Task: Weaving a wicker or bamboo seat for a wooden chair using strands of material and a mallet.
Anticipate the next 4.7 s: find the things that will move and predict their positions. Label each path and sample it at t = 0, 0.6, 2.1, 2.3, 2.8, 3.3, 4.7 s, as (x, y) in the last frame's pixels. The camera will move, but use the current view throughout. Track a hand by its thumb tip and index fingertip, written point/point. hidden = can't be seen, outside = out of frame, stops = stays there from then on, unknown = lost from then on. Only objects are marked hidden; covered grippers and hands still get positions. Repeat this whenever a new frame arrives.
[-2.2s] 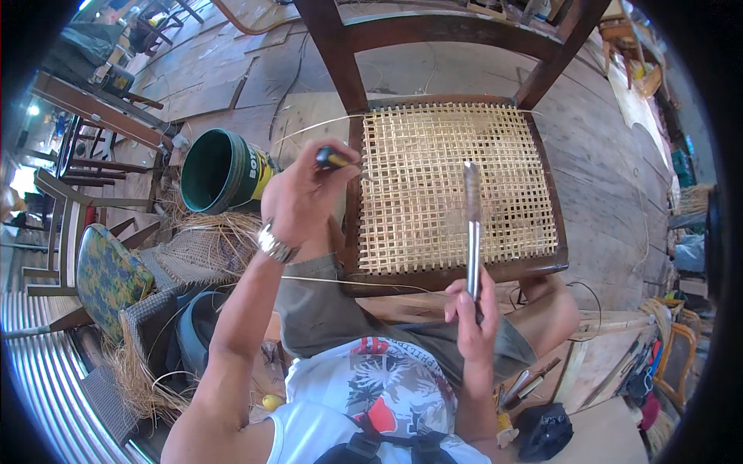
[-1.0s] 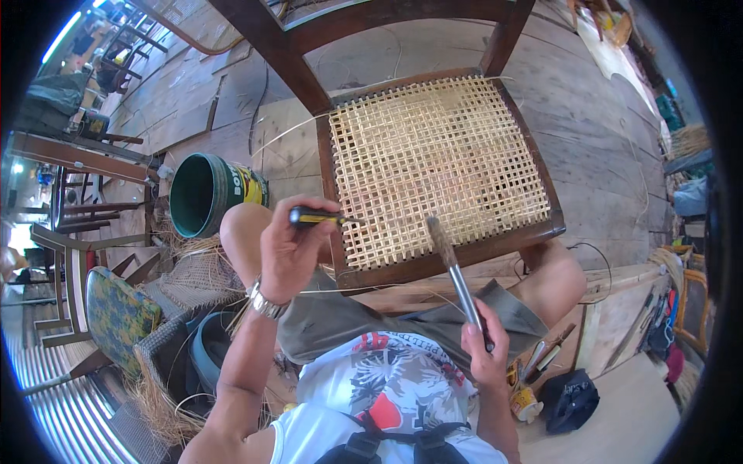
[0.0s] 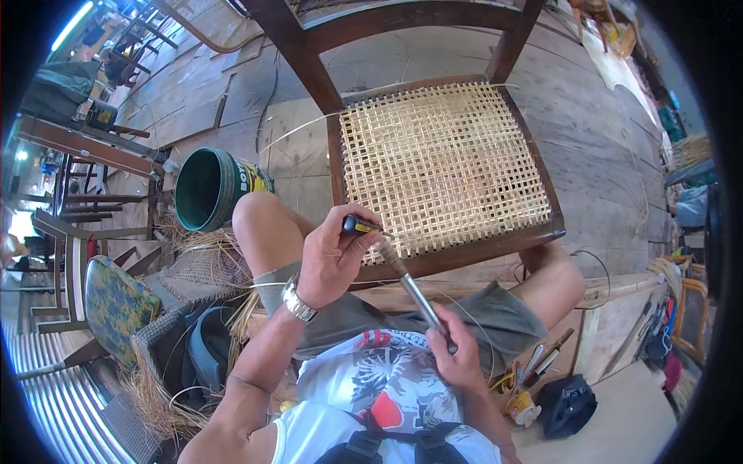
black and yellow handled awl: (362, 226) (367, 207) (340, 174) (323, 120) (348, 102) (347, 96) (352, 91)
metal rod mallet with wrapped tip: (416, 292) (403, 299) (415, 242) (454, 212) (433, 145) (423, 144) (427, 147)
left hand: (376, 236)/(370, 217) (376, 216)/(370, 199) (354, 180)/(345, 165) (341, 123)/(329, 112) (359, 106)/(349, 95) (359, 104)/(351, 93) (369, 98)/(359, 87)
right hand: (432, 331)/(436, 305) (422, 325)/(421, 301) (441, 285)/(440, 259) (463, 258)/(465, 231) (441, 184)/(443, 163) (427, 183)/(433, 160) (435, 181)/(435, 160)

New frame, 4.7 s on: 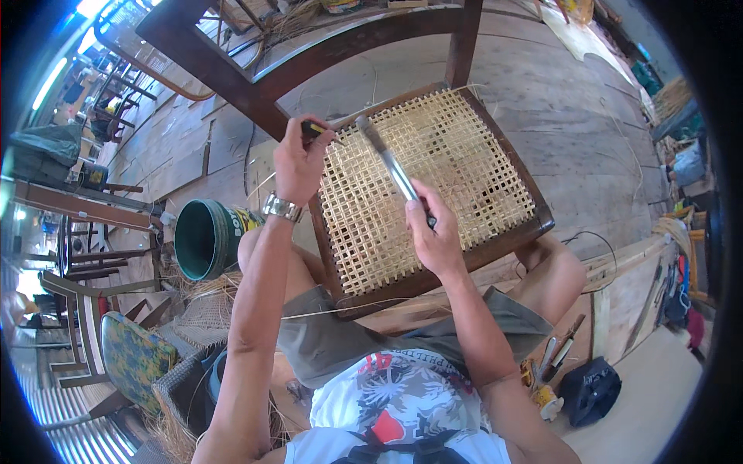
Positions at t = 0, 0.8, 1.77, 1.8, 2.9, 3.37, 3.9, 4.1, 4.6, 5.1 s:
black and yellow handled awl: (315, 129) (326, 141) (327, 129) (326, 130) (337, 147) (340, 158) (344, 174) (331, 166) (339, 186) (324, 177)
metal rod mallet with wrapped tip: (396, 171) (418, 180) (408, 173) (408, 173) (424, 180) (414, 189) (427, 210) (423, 212) (425, 223) (377, 247)
left hand: (332, 133)/(321, 124) (341, 143)/(330, 133) (339, 135)/(327, 125) (340, 135)/(328, 124) (352, 155)/(341, 142) (353, 164)/(341, 153) (361, 180)/(350, 170) (346, 172)/(336, 159) (351, 192)/(346, 178) (337, 180)/(330, 168)
right hand: (409, 203)/(407, 182) (429, 217)/(427, 196) (421, 209)/(421, 188) (421, 208)/(421, 187) (437, 218)/(435, 197) (431, 228)/(428, 205) (448, 249)/(446, 225) (439, 251)/(436, 229) (441, 265)/(439, 242) (396, 279)/(388, 258)

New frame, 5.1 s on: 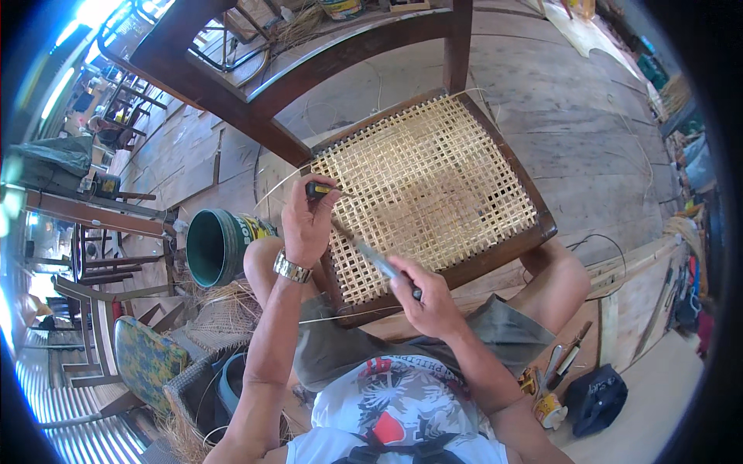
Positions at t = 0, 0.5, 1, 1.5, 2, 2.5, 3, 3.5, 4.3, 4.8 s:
black and yellow handled awl: (322, 190) (294, 177) (325, 147) (319, 143) (357, 235) (323, 304) (534, 193) (531, 146) (551, 180) (583, 217)
metal rod mallet with wrapped tip: (374, 258) (378, 246) (419, 178) (394, 167) (449, 210) (357, 259) (501, 193) (509, 164) (517, 180) (550, 208)
left hand: (334, 193)/(327, 181) (310, 172)/(301, 165) (338, 152)/(327, 143) (331, 144)/(320, 139) (364, 233)/(361, 226) (324, 322)/(329, 286) (215, 242)/(210, 246) (249, 249)/(246, 246) (236, 237)/(227, 232) (270, 212)/(268, 209)
right hand: (392, 289)/(385, 268) (404, 276)/(400, 252) (436, 211)/(435, 191) (410, 202)/(410, 182) (465, 256)/(457, 241) (382, 315)/(390, 301) (522, 230)/(522, 239) (532, 175)/(527, 186) (543, 216)/(536, 222) (568, 240)/(560, 247)

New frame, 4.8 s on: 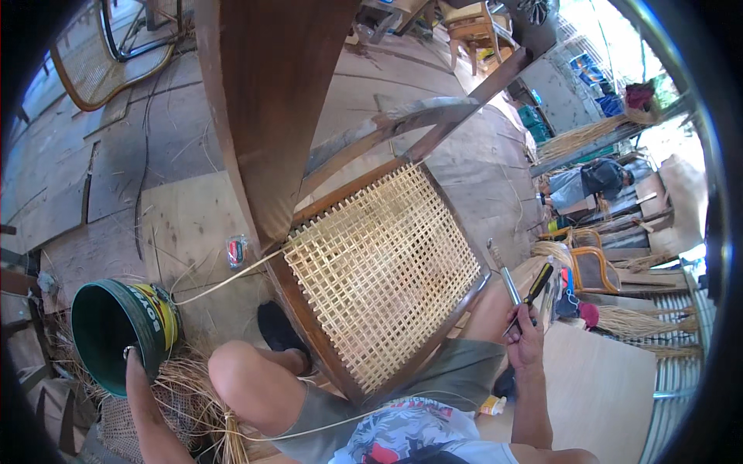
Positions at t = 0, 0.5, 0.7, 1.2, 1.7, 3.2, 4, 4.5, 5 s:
black and yellow handled awl: (535, 290) (525, 290) (518, 287) (517, 285) (501, 278) (493, 293) (494, 295) (494, 290) (500, 287)
metal rod mallet with wrapped tip: (510, 284) (498, 285) (490, 282) (492, 280) (483, 272) (480, 280) (479, 281) (478, 276) (484, 275)
blue wet cloth: hidden hidden hidden (88, 327) (235, 286) (311, 183) (447, 272) (297, 203) (106, 350)
left hand: (158, 276)/(151, 271) (159, 295)/(153, 290) (151, 310)/(145, 306) (81, 322)/(81, 330) (244, 291)/(222, 269) (301, 184)/(307, 170) (440, 275)/(451, 271) (290, 197)/(293, 186) (102, 353)/(84, 343)
right hand: (526, 305)/(519, 309) (515, 307)/(506, 313) (509, 304)/(500, 309) (511, 303)/(501, 308) (493, 295)/(485, 299) (487, 306)/(481, 309) (487, 306)/(480, 307) (485, 304)/(478, 306) (494, 297)/(484, 298)

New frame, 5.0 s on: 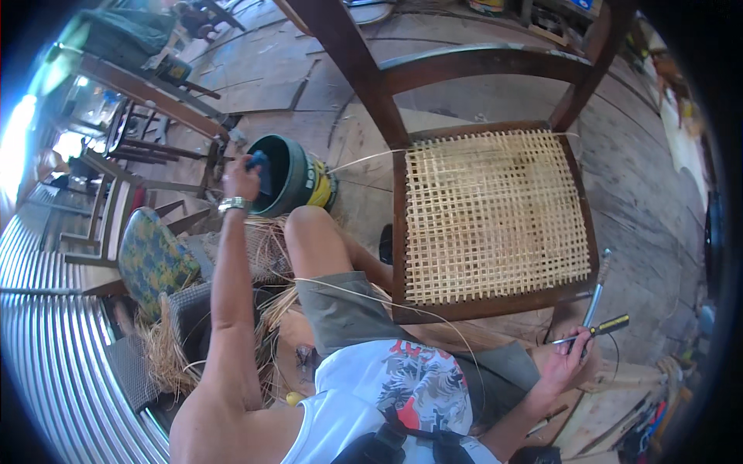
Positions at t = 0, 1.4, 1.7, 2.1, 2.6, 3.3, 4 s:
black and yellow handled awl: (601, 328) (493, 317) (376, 127) (435, 110) (447, 118) (441, 119) (428, 154)
metal rod mallet with wrapped tip: (594, 302) (494, 300) (546, 298) (496, 277) (439, 245) (419, 271) (403, 311)
left hand: (256, 168)/(247, 157) (485, 360)/(494, 330) (396, 139)/(381, 130) (449, 122)/(434, 107) (457, 129)/(440, 108) (454, 130)/(439, 115) (439, 171)/(428, 148)
right hand: (589, 335)/(581, 329) (488, 359)/(494, 340) (531, 345)/(548, 316) (486, 312)/(493, 289) (440, 283)/(445, 260) (425, 312)/(432, 283) (414, 349)/(418, 320)

